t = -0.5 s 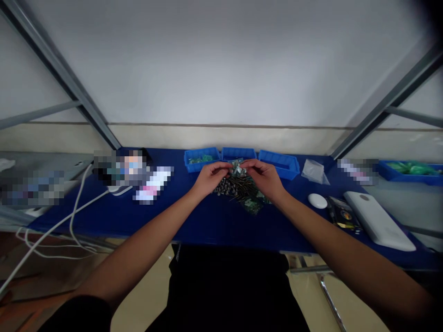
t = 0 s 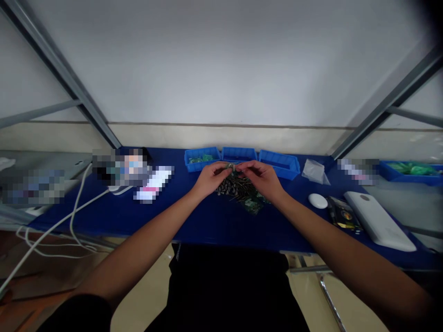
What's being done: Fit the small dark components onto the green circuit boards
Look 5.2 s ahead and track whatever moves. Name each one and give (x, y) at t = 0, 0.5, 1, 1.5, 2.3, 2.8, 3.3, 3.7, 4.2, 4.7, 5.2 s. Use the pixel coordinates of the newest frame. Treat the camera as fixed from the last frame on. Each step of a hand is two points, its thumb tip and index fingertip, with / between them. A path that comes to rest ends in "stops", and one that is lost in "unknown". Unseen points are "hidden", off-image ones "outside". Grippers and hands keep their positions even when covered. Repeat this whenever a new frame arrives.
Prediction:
left hand: (233, 170)/(235, 169) (232, 169)/(229, 162) (228, 174)/(231, 166) (227, 171)/(234, 169) (215, 169)/(214, 159) (229, 179)/(236, 175) (233, 177)/(238, 174) (233, 176)/(238, 172) (235, 176)/(241, 172) (232, 175)/(227, 172) (229, 173)/(237, 172)
right hand: (242, 170)/(239, 170) (239, 172)/(241, 166) (240, 173)/(239, 170) (246, 168)/(243, 167) (240, 175)/(235, 172) (240, 181)/(235, 180) (242, 173)/(239, 175) (242, 172)/(239, 173) (240, 174)/(238, 175) (241, 172)/(238, 167) (241, 174)/(238, 170)

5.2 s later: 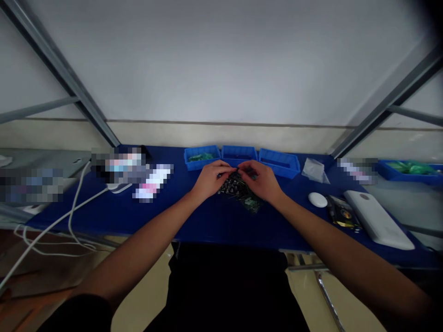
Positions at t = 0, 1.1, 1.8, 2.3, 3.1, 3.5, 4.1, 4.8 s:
left hand: (228, 172)/(237, 171) (233, 173)/(241, 167) (229, 175)/(230, 175) (233, 172)/(232, 170) (234, 181)/(234, 177) (234, 181)/(236, 179) (230, 174)/(235, 173) (237, 174)/(235, 166)
right hand: (241, 172)/(238, 169) (239, 172)/(238, 171) (240, 172)/(237, 167) (240, 176)/(238, 176) (262, 162)/(266, 155) (259, 167)/(263, 164) (248, 169)/(244, 164) (241, 176)/(236, 166)

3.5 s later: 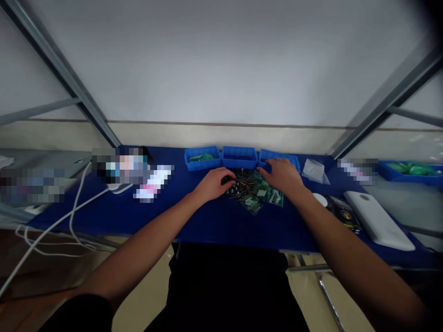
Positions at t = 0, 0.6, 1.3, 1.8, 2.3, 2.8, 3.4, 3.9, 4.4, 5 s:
left hand: (235, 182)/(236, 179) (230, 175)/(235, 174) (237, 175)/(236, 167) (236, 176)/(242, 168) (234, 173)/(228, 171) (235, 176)/(233, 173) (236, 175)/(239, 166) (237, 174)/(237, 170) (236, 177)/(234, 176) (238, 174)/(235, 166)
right hand: (259, 168)/(263, 164) (249, 170)/(245, 165) (242, 177)/(237, 167) (243, 172)/(241, 170) (240, 176)/(236, 168) (243, 173)/(240, 172) (245, 172)/(240, 167) (238, 178)/(236, 173) (241, 175)/(238, 173) (246, 178)/(239, 169)

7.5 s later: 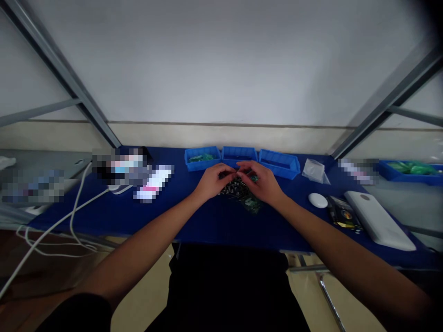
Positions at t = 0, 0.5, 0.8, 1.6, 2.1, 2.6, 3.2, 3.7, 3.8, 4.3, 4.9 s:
small dark component: (237, 172) (236, 174) (248, 165) hidden hidden hidden hidden hidden hidden hidden hidden
left hand: (237, 175)/(237, 175) (235, 178)/(236, 177) (234, 176)/(235, 173) (232, 180)/(235, 174) (220, 177)/(236, 175) (222, 175)/(234, 173) (228, 171)/(233, 167) (236, 174)/(237, 167) (237, 174)/(237, 166) (235, 175)/(238, 172) (235, 176)/(240, 165)
right hand: (241, 174)/(237, 168) (239, 177)/(238, 176) (250, 165)/(250, 164) (264, 161)/(266, 159) (247, 171)/(243, 160) (245, 172)/(242, 163) (243, 174)/(239, 167) (238, 180)/(237, 171) (239, 178)/(236, 170) (239, 175)/(239, 174) (243, 171)/(239, 169)

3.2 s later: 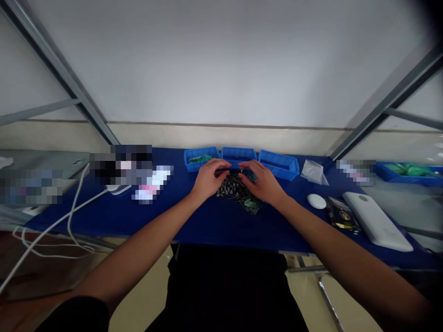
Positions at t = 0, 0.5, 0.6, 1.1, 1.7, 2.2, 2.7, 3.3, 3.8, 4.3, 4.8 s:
left hand: (227, 171)/(232, 168) (235, 175)/(236, 168) (236, 175)/(236, 167) (234, 175)/(237, 173) (234, 177)/(239, 166) (235, 176)/(240, 170) (234, 174)/(235, 168) (236, 177)/(233, 166) (236, 177)/(240, 171) (231, 173)/(234, 169) (230, 176)/(237, 174)
right hand: (242, 175)/(238, 168) (237, 180)/(236, 171) (238, 179)/(235, 171) (239, 176)/(239, 175) (242, 172)/(239, 169) (239, 176)/(236, 175) (240, 175)/(237, 173) (238, 181)/(231, 174) (240, 176)/(238, 175) stops

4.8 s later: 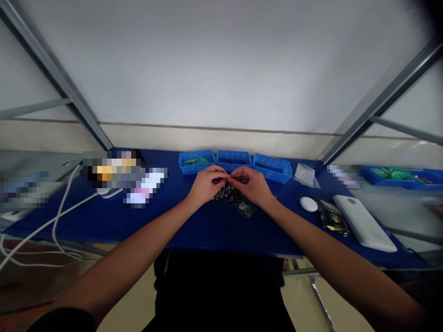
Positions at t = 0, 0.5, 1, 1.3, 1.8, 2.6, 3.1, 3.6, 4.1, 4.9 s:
left hand: (225, 179)/(232, 178) (229, 178)/(233, 174) (226, 177)/(230, 173) (226, 176)/(229, 173) (227, 179)/(227, 175) (228, 179)/(230, 177) (232, 189)/(232, 185) (222, 182)/(229, 182) (225, 177)/(228, 178) (229, 180)/(235, 172)
right hand: (230, 180)/(232, 177) (233, 178)/(232, 175) (230, 180)/(227, 177) (230, 178)/(229, 176) (230, 178)/(233, 176) (247, 164)/(240, 163) (242, 168)/(237, 164) (233, 179)/(228, 174) (233, 179)/(229, 180) (234, 176)/(233, 176)

